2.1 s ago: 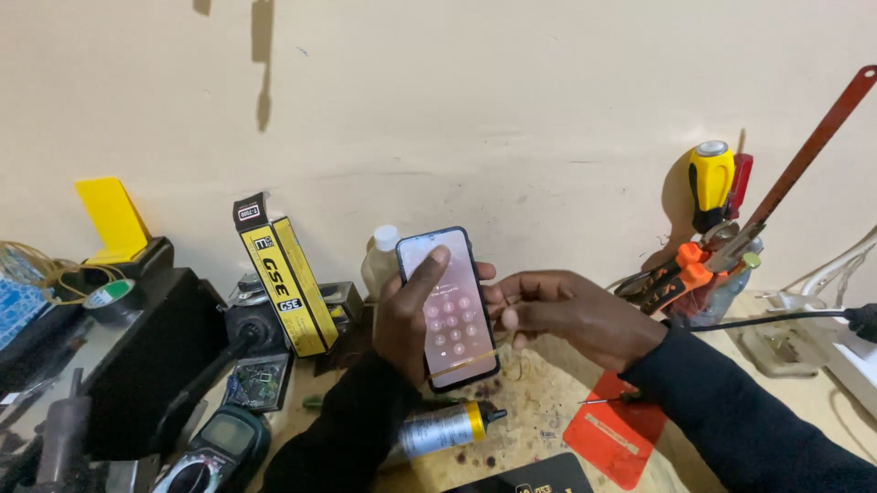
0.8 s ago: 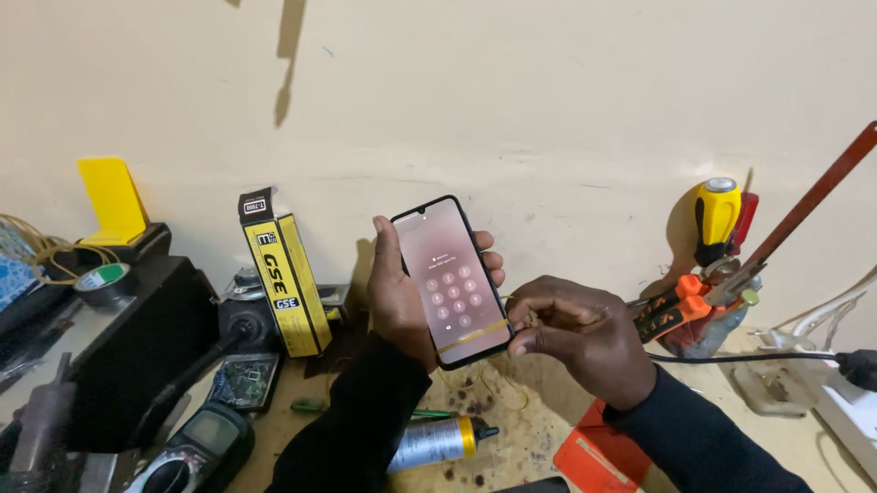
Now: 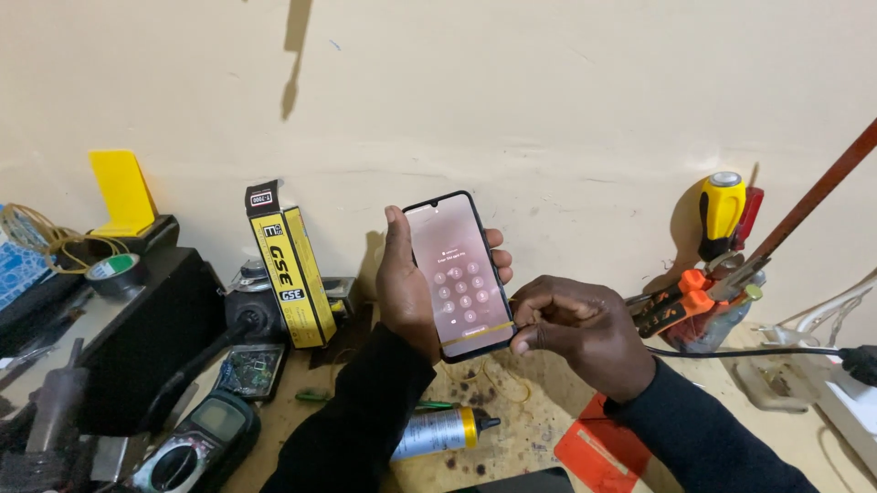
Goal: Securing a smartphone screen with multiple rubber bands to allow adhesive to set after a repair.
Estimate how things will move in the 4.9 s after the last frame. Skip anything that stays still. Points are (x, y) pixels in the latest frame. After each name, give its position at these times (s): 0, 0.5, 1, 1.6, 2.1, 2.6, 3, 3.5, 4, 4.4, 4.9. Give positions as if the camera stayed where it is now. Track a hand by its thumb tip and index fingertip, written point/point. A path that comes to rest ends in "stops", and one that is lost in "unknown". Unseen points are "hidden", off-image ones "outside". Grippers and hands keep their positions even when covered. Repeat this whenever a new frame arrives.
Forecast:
smartphone: (459, 275) (485, 301) (501, 310) (509, 300) (507, 300) (511, 297) (509, 297) (503, 299) (492, 294) (493, 294) (499, 296)
yellow rubber band: (478, 334) (491, 362) (506, 369) (513, 358) (513, 358) (517, 355) (514, 356) (510, 356) (495, 349) (496, 351) (489, 356)
left hand: (391, 209)/(497, 235) (433, 224)/(518, 264) (485, 253)/(508, 260) (509, 306)/(502, 268) (503, 299)/(500, 265) (497, 300)/(501, 262) (491, 293)/(500, 259) (484, 263)/(497, 254) (456, 245)/(480, 245) (455, 243)/(480, 245) (461, 248)/(488, 250)
right hand: (510, 339)/(518, 325) (520, 291)/(503, 301) (527, 279)/(507, 288) (541, 270)/(523, 280) (544, 269)/(521, 278) (542, 266)/(521, 274) (539, 269)/(518, 275) (540, 268)/(513, 274) (508, 351)/(495, 272) (513, 340)/(497, 271) (497, 339)/(513, 270)

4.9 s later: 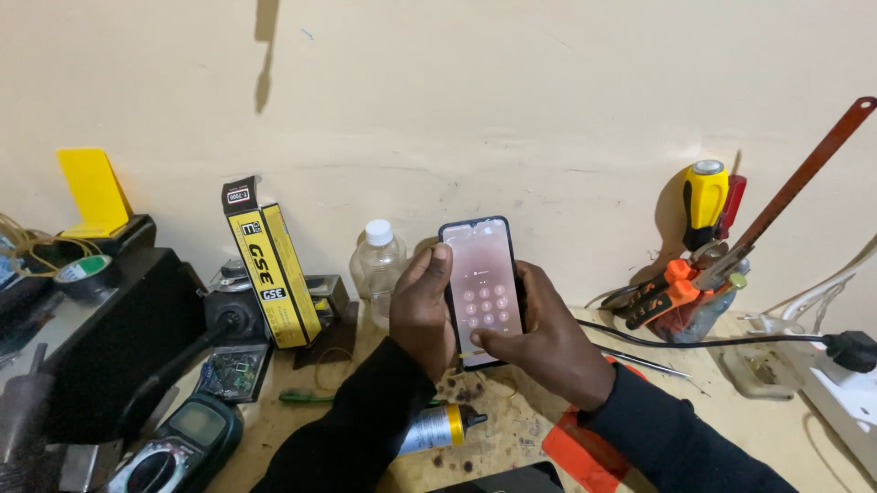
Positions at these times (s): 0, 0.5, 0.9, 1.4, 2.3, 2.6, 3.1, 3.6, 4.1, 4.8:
smartphone: (482, 292) (481, 291) (482, 291) (484, 291) (478, 288) (480, 292) (465, 302) (490, 277) (490, 281) (464, 312)
yellow rubber band: (473, 353) (471, 354) (474, 352) (474, 353) (488, 346) (489, 353) (481, 361) hidden hidden (457, 380)
yellow rubber band: hidden hidden hidden hidden hidden hidden (549, 293) (558, 245) (499, 283) (553, 266)
left hand: (442, 244)/(470, 245) (438, 244)/(467, 245) (431, 245)/(460, 257) (435, 250)/(464, 258) (435, 244)/(455, 247) (437, 247)/(462, 245) (488, 259)/(515, 245) (511, 288)/(511, 244) (516, 297)/(523, 292) (451, 232)/(512, 264)
right hand: (482, 336)/(497, 265) (473, 334)/(489, 268) (483, 331)/(489, 267) (481, 332)/(493, 265) (500, 296)/(479, 258) (517, 273)/(481, 266) (543, 262)/(516, 250) (540, 266)/(548, 212) (516, 273)/(520, 269) (614, 258)/(611, 263)

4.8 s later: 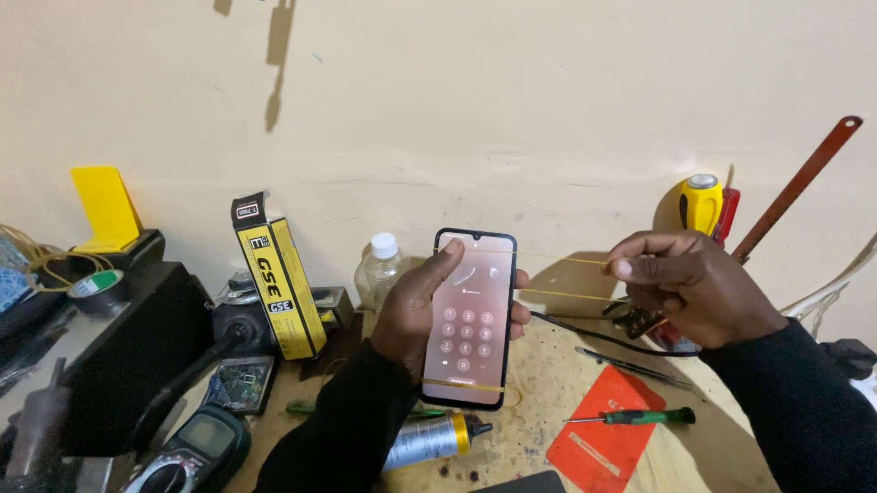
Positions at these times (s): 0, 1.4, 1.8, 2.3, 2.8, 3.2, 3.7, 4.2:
smartphone: (470, 319) (473, 324) (474, 345) (470, 346) (461, 322) (460, 327) (480, 371) (473, 333)
yellow rubber band: (463, 386) (465, 381) (451, 409) (452, 399) (452, 377) (448, 386) (446, 420) (458, 395)
yellow rubber band: (555, 274) (560, 279) (524, 285) (530, 281) (537, 276) (527, 289) (515, 280) (505, 273)
left hand: (456, 241)/(516, 272) (460, 241)/(520, 274) (491, 258)/(534, 315) (496, 272)/(517, 298) (458, 244)/(515, 283) (463, 245)/(513, 288) (519, 315)/(524, 299) (485, 258)/(509, 293)
right hand: (615, 266)/(612, 270) (676, 265)/(650, 260) (554, 308)/(555, 299) (488, 267)/(477, 260) (603, 268)/(603, 282) (569, 291)/(564, 306) (472, 286)/(465, 284) (563, 277)/(552, 258)

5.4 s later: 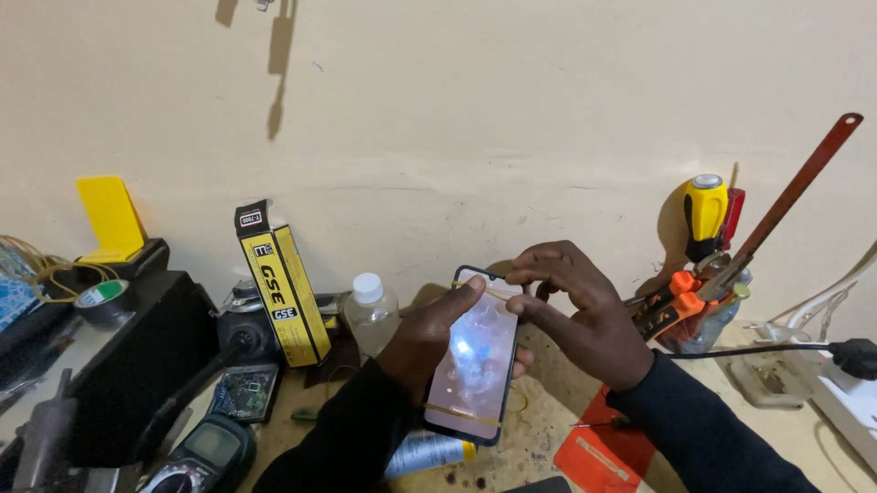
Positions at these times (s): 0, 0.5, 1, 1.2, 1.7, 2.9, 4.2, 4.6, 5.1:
smartphone: (474, 356) (482, 379) (436, 317) (443, 317) (477, 369) (484, 358) (468, 330) (464, 322) (464, 332)
yellow rubber band: (463, 415) (454, 437) (430, 384) (436, 383) (453, 427) (476, 419) (457, 394) (461, 384) (454, 397)
yellow rubber band: (493, 290) (578, 239) hidden hidden hidden hidden hidden hidden hidden
yellow rubber band: hidden hidden (497, 370) (497, 370) (524, 281) (545, 291) (531, 279) (537, 265) (537, 287)
left hand: (491, 273)/(522, 308) (505, 286)/(537, 341) (399, 228)/(487, 276) (412, 230)/(489, 275) (511, 299)/(524, 339) (524, 322)/(521, 327) (501, 297)/(515, 294) (475, 279)/(515, 272) (487, 281)/(518, 304)
right hand: (517, 298)/(507, 272) (579, 241)/(565, 253) (628, 294)/(612, 299) (518, 335)/(535, 343) (530, 277)/(524, 282) (563, 262)/(546, 265) (557, 283)/(542, 279) (598, 272)/(593, 261) (576, 295)/(574, 296)

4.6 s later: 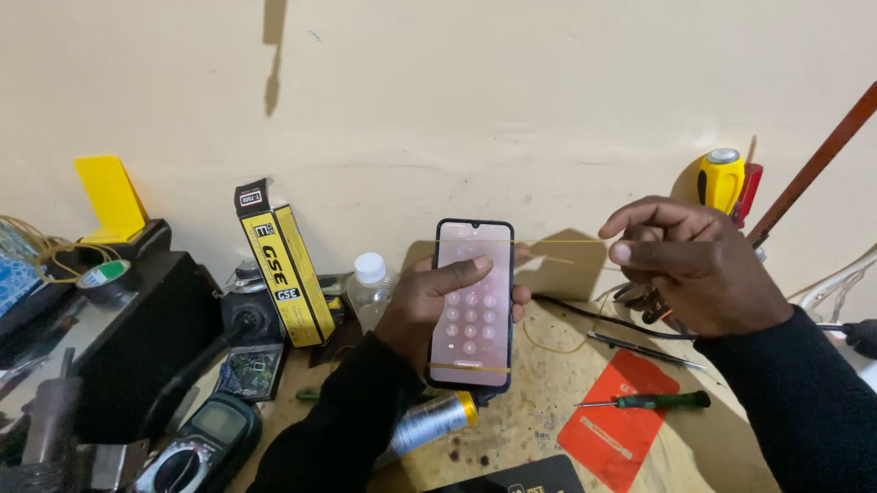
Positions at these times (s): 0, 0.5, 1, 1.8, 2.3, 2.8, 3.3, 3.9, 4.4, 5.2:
smartphone: (471, 305) (472, 315) (507, 375) (482, 322) (500, 353) (491, 338) (483, 321) (508, 375) (491, 348) (507, 341)
yellow rubber band: (469, 367) (462, 380) (480, 426) (479, 379) (478, 415) (475, 398) (475, 378) (470, 428) (474, 402) (501, 403)
yellow rubber band: (548, 246) (547, 270) (551, 272) (559, 279) (536, 284) (519, 272) (562, 265) (547, 313) (540, 301) (525, 274)
left hand: (483, 261)/(524, 254) (497, 262)/(527, 287) (547, 328)/(554, 332) (472, 241)/(532, 277) (526, 267)/(553, 313) (528, 271)/(542, 304) (491, 250)/(535, 287) (561, 308)/(565, 345) (523, 279)/(543, 286) (516, 266)/(543, 309)
right hand: (611, 254)/(605, 242) (587, 277)/(585, 278) (486, 292)/(489, 297) (651, 255)/(628, 246) (534, 283)/(531, 285) (545, 260)/(533, 260) (602, 262)/(608, 273) (525, 293)/(520, 295) (498, 259)/(482, 266) (565, 249)/(549, 224)

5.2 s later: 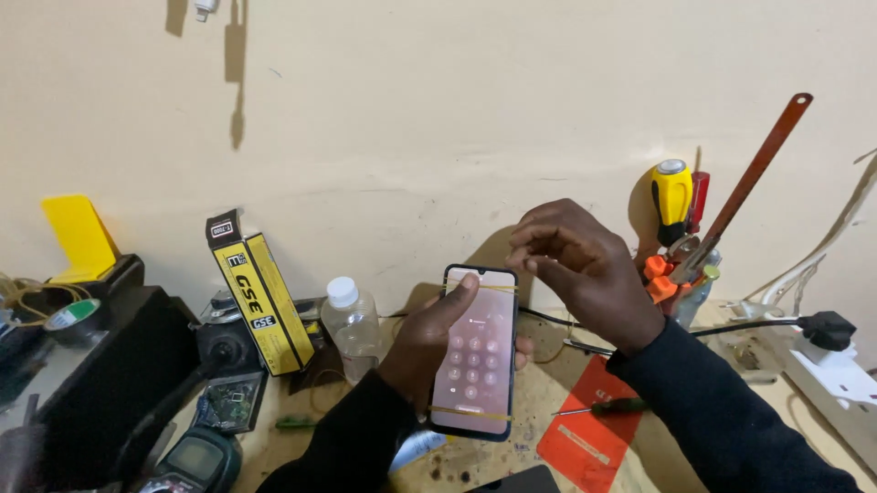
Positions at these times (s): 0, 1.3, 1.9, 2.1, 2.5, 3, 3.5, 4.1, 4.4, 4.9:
smartphone: (476, 352) (411, 276) (407, 289) (424, 299) (453, 293) (486, 320) (497, 325) (498, 333) (495, 344) (496, 340)
yellow rubber band: (471, 414) (422, 341) (430, 347) (459, 352) (502, 327) (526, 318) (552, 310) (549, 313) stops
yellow rubber band: (485, 286) (407, 211) (399, 227) (398, 247) (416, 269) (437, 340) (442, 348) (450, 354) hidden hidden
yellow rubber band: (544, 346) hidden (496, 311) (527, 335) (548, 305) (580, 259) hidden hidden hidden hidden
left hand: (479, 279)/(509, 319) (348, 203)/(411, 188) (371, 227)/(400, 200) (416, 250)/(439, 236) (443, 278)/(439, 242) (497, 355)/(508, 300) (482, 295)/(482, 278) (474, 279)/(513, 344) (501, 340)/(512, 348) (499, 339)/(514, 327)
right hand: (526, 260)/(509, 237) (465, 339)/(460, 337) (494, 291)/(491, 289) (513, 308)/(496, 303) (474, 363)/(491, 282) (531, 287)/(545, 269) (543, 355)/(514, 281) (524, 270)/(520, 322) (518, 279)/(525, 328) (523, 281)/(531, 329)

